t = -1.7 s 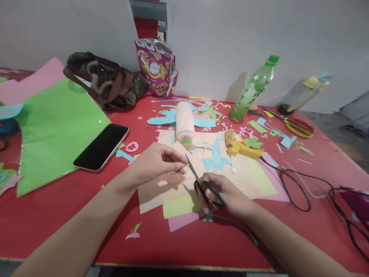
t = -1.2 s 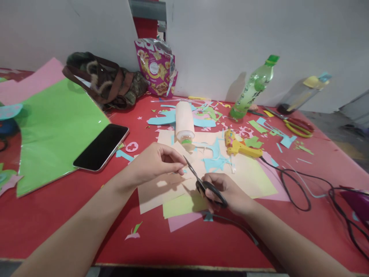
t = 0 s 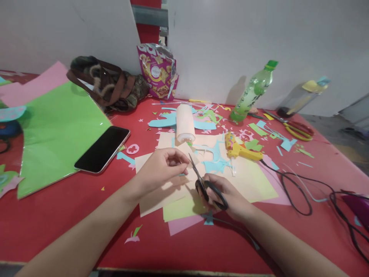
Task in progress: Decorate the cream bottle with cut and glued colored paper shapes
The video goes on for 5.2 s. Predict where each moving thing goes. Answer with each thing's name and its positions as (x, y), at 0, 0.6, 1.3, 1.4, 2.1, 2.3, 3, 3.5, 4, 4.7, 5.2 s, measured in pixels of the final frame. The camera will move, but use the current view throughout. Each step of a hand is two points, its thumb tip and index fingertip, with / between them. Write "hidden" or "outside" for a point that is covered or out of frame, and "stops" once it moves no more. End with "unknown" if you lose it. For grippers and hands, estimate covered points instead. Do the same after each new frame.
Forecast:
small cream paper piece: (186, 154) (186, 156) (186, 156) (186, 156) (187, 158) (187, 159) (188, 160) (190, 166) stops
left hand: (188, 165)/(188, 163) (189, 166)/(190, 165) (188, 166)/(189, 165) (188, 166)/(189, 165) (188, 167)/(189, 165) (188, 167)/(189, 166) (189, 170)/(189, 166) (191, 176)/(193, 172) stops

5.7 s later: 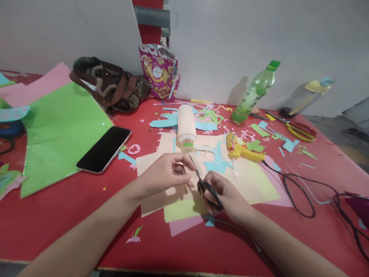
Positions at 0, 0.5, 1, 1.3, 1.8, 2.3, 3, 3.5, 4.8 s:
black-handled scissors: (202, 183) (203, 184) (210, 174) (213, 172) (214, 176) (217, 172) (219, 171) (213, 176) (212, 175)
small cream paper piece: (191, 169) (191, 170) (187, 171) (189, 177) (198, 195) (199, 184) (201, 178) (195, 149) (204, 148)
left hand: (190, 177)/(193, 172) (192, 178)/(194, 174) (193, 183)/(192, 172) (192, 189)/(192, 178) (190, 209)/(195, 206) (190, 185)/(193, 187) (200, 173)/(196, 186) (192, 149)/(186, 161) (201, 151)/(195, 167)
right hand: (203, 190)/(210, 188) (204, 190)/(210, 188) (213, 180)/(217, 179) (211, 183)/(217, 174) (201, 194)/(215, 176) (206, 184)/(221, 172) (207, 179)/(221, 172) (217, 188)/(215, 178) (223, 182)/(213, 178)

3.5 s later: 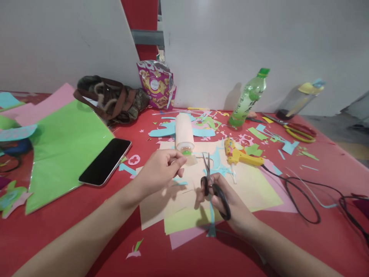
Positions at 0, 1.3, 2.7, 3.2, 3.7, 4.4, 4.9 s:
small cream paper piece: (191, 158) (201, 156) stops
left hand: (188, 158)/(183, 171) (198, 160)/(192, 176) (196, 160)/(192, 174) stops
right hand: (213, 197)/(212, 186) (218, 191)/(211, 186) (212, 191)/(213, 189) (211, 191)/(216, 190) (210, 186)/(217, 187) (215, 192)/(211, 190) (213, 194)/(212, 191)

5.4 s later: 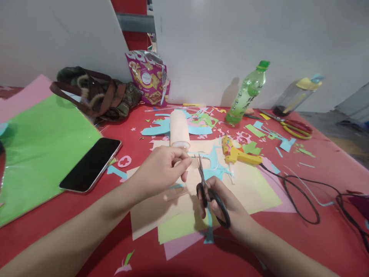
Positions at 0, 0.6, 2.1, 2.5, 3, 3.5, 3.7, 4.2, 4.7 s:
black-handled scissors: (205, 189) (205, 189) (216, 179) (222, 178) (223, 179) (207, 174) (200, 184) (197, 188) (197, 191)
small cream paper piece: (194, 157) (194, 157) (196, 161) (203, 186) (203, 186) (181, 163) (174, 161) (178, 163) (174, 156)
left hand: (190, 161)/(185, 177) (190, 161)/(184, 177) (195, 164)/(189, 178) (201, 185)/(204, 182) (199, 183)/(200, 187) (176, 167)/(179, 167) (169, 162)/(172, 161) (176, 163)/(171, 166) (167, 157)/(170, 160)
right hand: (213, 201)/(209, 196) (211, 200)/(209, 196) (222, 189)/(216, 182) (205, 189)/(221, 179) (207, 186)/(225, 178) (208, 186)/(213, 182) (207, 193)/(204, 186) (205, 190)/(203, 191) (236, 164)/(232, 156)

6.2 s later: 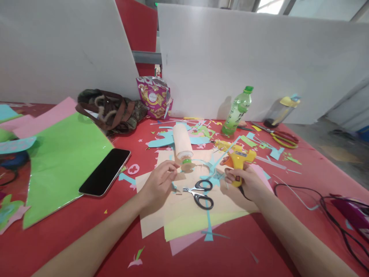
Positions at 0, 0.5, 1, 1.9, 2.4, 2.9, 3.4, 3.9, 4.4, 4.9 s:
yellow hot glue gun: (237, 155) (218, 171) (222, 172) (207, 186) (207, 186) (208, 186) (207, 185) (223, 167) (221, 167) (220, 167)
thin light blue paper strip: (225, 154) (203, 174) (197, 193) stops
left hand: (177, 169)/(178, 176) (197, 190)/(192, 198) (180, 188)/(183, 194) (173, 178)/(176, 179) (173, 177)/(175, 180) (173, 177)/(175, 181) (173, 177)/(175, 181) (174, 169)/(174, 174) (178, 167)/(180, 170) (181, 167)/(183, 169)
right hand: (228, 171)/(233, 169) (208, 188)/(213, 194) (219, 177)/(219, 176) (214, 185)/(212, 182) (214, 187)/(213, 183) (215, 183)/(214, 182) (215, 186)/(212, 182) (233, 169)/(228, 166) (231, 170)/(226, 164) (229, 170)/(226, 165)

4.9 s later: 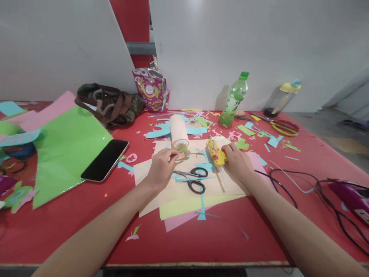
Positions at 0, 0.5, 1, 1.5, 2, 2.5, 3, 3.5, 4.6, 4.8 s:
yellow hot glue gun: (216, 154) (217, 154) (217, 154) (217, 154) (217, 154) (221, 151) (220, 154) (214, 164) (204, 168) (203, 169)
left hand: (177, 154)/(179, 156) (178, 157)/(180, 157) (177, 156)/(179, 157) (176, 155)/(178, 157) (175, 155)/(176, 152) (179, 154)/(179, 151) (178, 152)/(178, 153) (170, 151)/(176, 142) (175, 146)/(185, 138) (177, 147)/(185, 138)
right hand: (226, 158)/(222, 153) (226, 158)/(222, 153) (226, 158)/(223, 153) (225, 157)/(222, 153) (226, 157)/(222, 152) (229, 156)/(225, 150) (228, 158)/(223, 151) (217, 167)/(214, 163) (209, 168)/(210, 168) (210, 169)/(210, 169)

